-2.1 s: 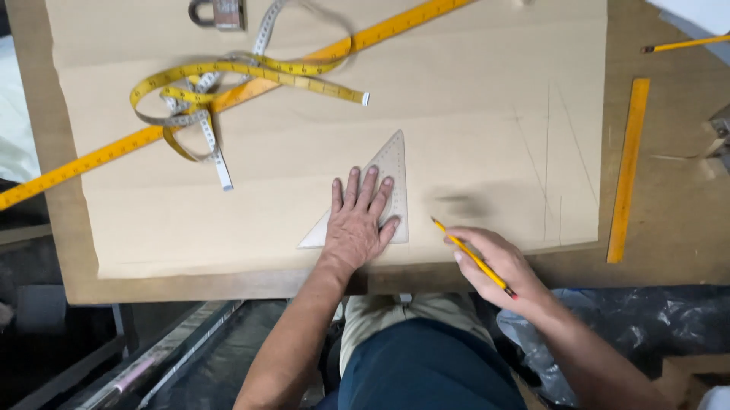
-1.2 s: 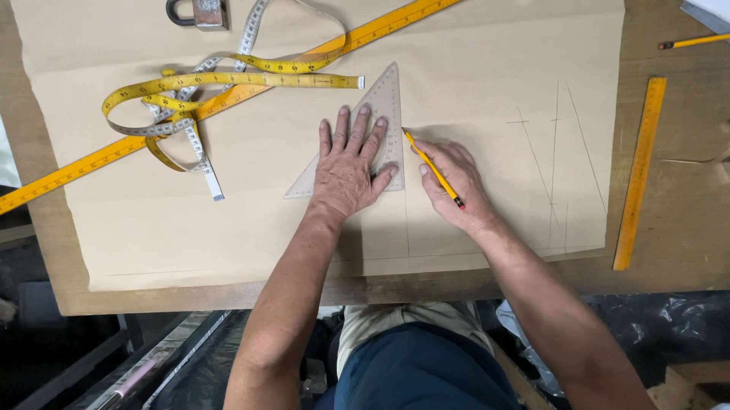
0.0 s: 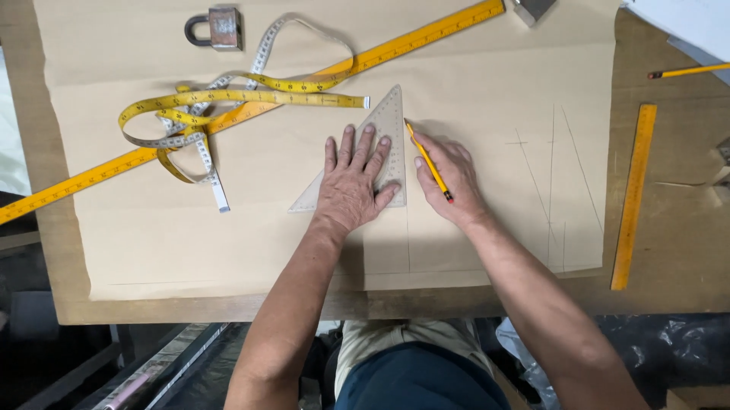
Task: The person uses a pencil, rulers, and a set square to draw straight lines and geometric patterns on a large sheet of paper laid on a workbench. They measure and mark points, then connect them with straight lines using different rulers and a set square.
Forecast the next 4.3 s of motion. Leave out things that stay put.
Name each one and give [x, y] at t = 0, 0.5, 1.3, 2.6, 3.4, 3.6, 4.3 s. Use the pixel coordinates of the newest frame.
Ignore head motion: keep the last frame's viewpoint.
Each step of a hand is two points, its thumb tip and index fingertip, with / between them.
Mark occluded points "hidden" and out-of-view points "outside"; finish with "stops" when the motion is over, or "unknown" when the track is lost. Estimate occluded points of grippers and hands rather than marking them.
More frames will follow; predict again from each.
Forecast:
clear plastic set square: [365, 166] [364, 167] hidden [269, 212] stops
yellow pencil with red eraser: [429, 162] [441, 228] [436, 298] hidden hidden [513, 338] [430, 300]
yellow and white tape measure: [214, 114] [214, 114] [214, 114] [434, 219] [412, 284] [511, 345] [409, 244]
left hand: [400, 186]/[388, 140] [399, 186]/[388, 140] [295, 165]/[293, 148] [435, 195]/[427, 207] [448, 301]/[464, 291] [486, 328]/[498, 321] [394, 184]/[396, 145]
right hand: [418, 161]/[414, 133] [425, 233]/[419, 221] [430, 304]/[424, 301] unknown

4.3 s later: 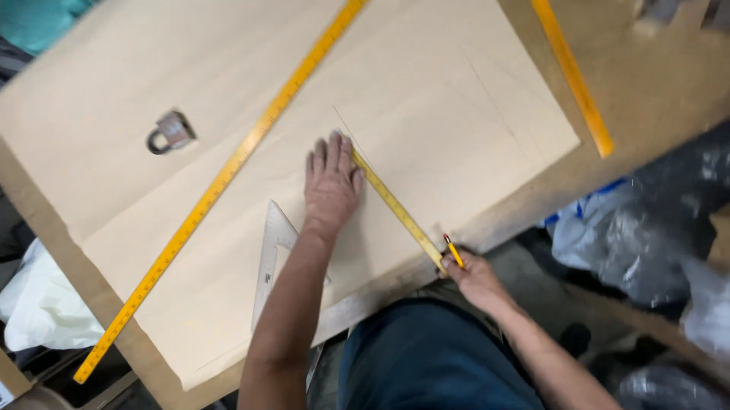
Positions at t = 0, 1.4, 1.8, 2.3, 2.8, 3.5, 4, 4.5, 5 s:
yellow pencil with red eraser: [454, 252] [453, 271] [454, 270] [476, 268] [381, 136] [372, 135] [413, 178] [469, 242] [540, 200]
yellow and white tape measure: [399, 212] [399, 207] [394, 203] [390, 205] [368, 195] [354, 187] [361, 191] [445, 165] [508, 131]
left hand: [364, 171]/[348, 140] [372, 176]/[348, 133] [372, 173]/[347, 133] [372, 174]/[348, 134] [369, 177]/[346, 134] [369, 176]/[346, 134] [370, 178]/[346, 135] [454, 156]/[438, 108] [482, 134]/[453, 92]
right hand: [444, 262]/[442, 265] [443, 277]/[441, 283] [442, 278]/[440, 285] [463, 267]/[455, 280] [373, 134]/[358, 127] [366, 132]/[353, 123] [404, 171]/[394, 155] [466, 250]/[477, 234] [529, 206]/[526, 215]

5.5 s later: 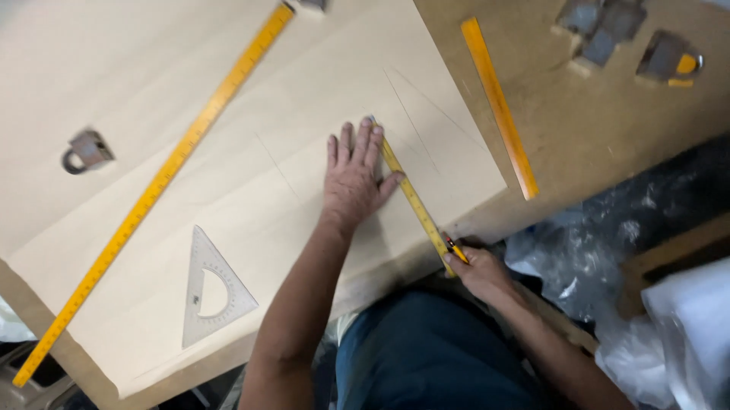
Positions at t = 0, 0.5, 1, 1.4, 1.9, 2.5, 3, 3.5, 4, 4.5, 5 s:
yellow pencil with red eraser: [459, 253] [465, 260] [467, 260] [441, 279] [413, 286] [443, 301] [382, 194] [350, 179] [347, 201] [389, 261] [378, 250]
yellow and white tape measure: [415, 205] [419, 204] [417, 201] [393, 225] [369, 242] [366, 241] [365, 239] [362, 240] [361, 238] [362, 229] [287, 223]
left hand: [404, 176]/[379, 128] [404, 176]/[380, 128] [405, 179]/[377, 130] [384, 205]/[356, 154] [361, 225]/[334, 178] [360, 225]/[334, 177] [360, 225]/[334, 177] [357, 226]/[333, 178] [358, 226]/[333, 178] [344, 191]/[342, 191] [397, 298]/[403, 263]
right hand: [445, 256]/[450, 270] [456, 267]/[452, 272] [455, 265]/[452, 268] [430, 288]/[426, 288] [398, 287]/[402, 300] [435, 278]/[419, 279] [388, 193]/[371, 181] [343, 176]/[335, 170] [343, 202]/[329, 193] [377, 269]/[378, 282] [356, 253]/[357, 259]

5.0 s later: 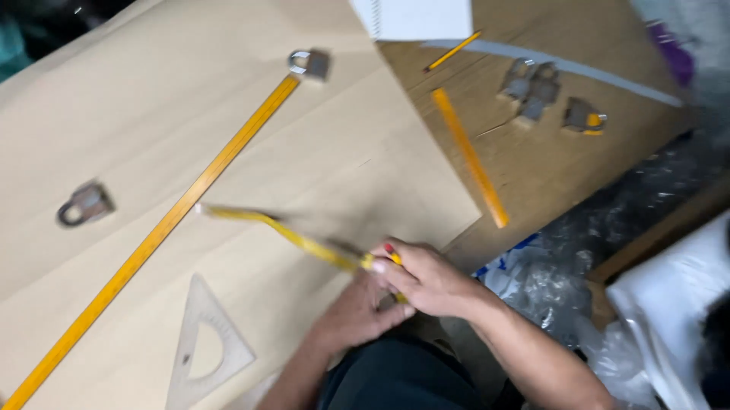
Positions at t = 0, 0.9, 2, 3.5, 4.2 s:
yellow pencil with red eraser: [395, 260] [571, 116] [552, 78] [645, 73] [666, 63]
yellow and white tape measure: [308, 245] outside [486, 152] hidden [514, 117]
curved metal ruler: [559, 63] [559, 63] [545, 84] [577, 22] outside
left hand: [411, 309]/[411, 278] outside [479, 227]/[491, 210] unknown
right hand: [377, 263]/[376, 271] [560, 111]/[548, 108] [570, 95]/[565, 82] [640, 79]/[640, 80] [651, 69]/[647, 76]

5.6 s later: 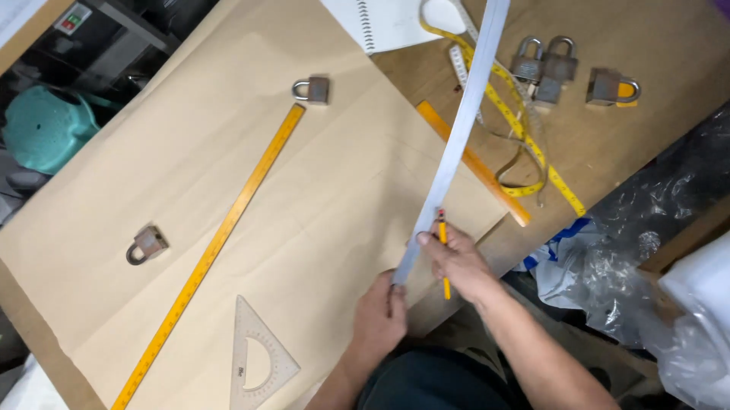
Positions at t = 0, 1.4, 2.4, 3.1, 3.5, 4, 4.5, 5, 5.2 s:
yellow pencil with red eraser: [444, 253] [351, 270] [288, 321] [285, 316] [281, 312] [283, 243] [342, 191] [300, 264] [284, 303]
curved metal ruler: [463, 128] [311, 264] [339, 213] [344, 203] [343, 201] [345, 207] [354, 196] [348, 210] [337, 218]
left hand: [398, 292]/[406, 276] [300, 372]/[296, 348] [276, 325]/[269, 307] [270, 321]/[266, 304] [268, 317]/[263, 301] [292, 234]/[302, 229] [344, 185]/[351, 177] [297, 267]/[294, 266] [281, 300]/[275, 277]
right hand: [421, 238]/[427, 243] [349, 275]/[340, 252] [345, 221]/[380, 177] [343, 220]/[382, 176] [344, 221]/[381, 176] [346, 222]/[383, 178] [351, 223]/[382, 177] [347, 221]/[381, 177] [339, 225]/[375, 184]

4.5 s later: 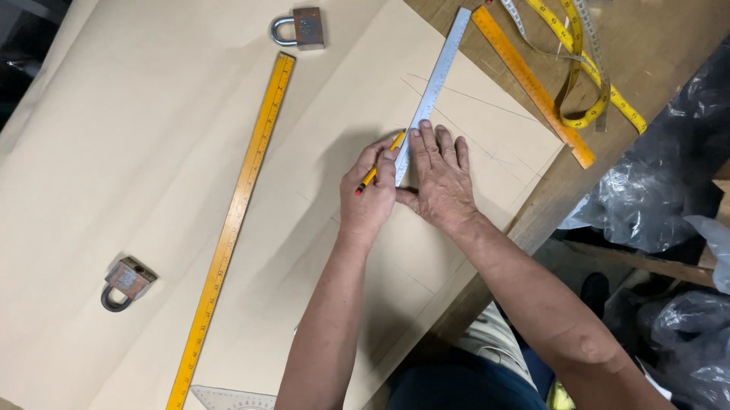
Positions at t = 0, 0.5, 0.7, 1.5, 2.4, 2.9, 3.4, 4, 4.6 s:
yellow pencil with red eraser: [381, 162] [351, 265] [340, 314] outside [425, 332] [456, 174] [366, 175] [358, 186] [362, 175]
curved metal ruler: [401, 165] [397, 184] [394, 199] [200, 324] [244, 402] stops
short orange ruler: [533, 87] [533, 87] [533, 87] [528, 69] [372, 279] [377, 266] [363, 234] [358, 228] [357, 228]
left hand: [385, 153]/[387, 141] [352, 269]/[340, 267] [334, 311]/[320, 286] [309, 408]/[296, 408] [429, 321]/[408, 296] [398, 265]/[351, 243] [388, 232]/[326, 221] stops
right hand: [389, 197]/[415, 133] [386, 197]/[415, 134] [382, 204]/[413, 144] [552, 110]/[556, 93] [456, 304]/[441, 283] [436, 181]/[416, 182] [358, 188]/[339, 193] [346, 198]/[326, 206] [351, 187]/[336, 198]

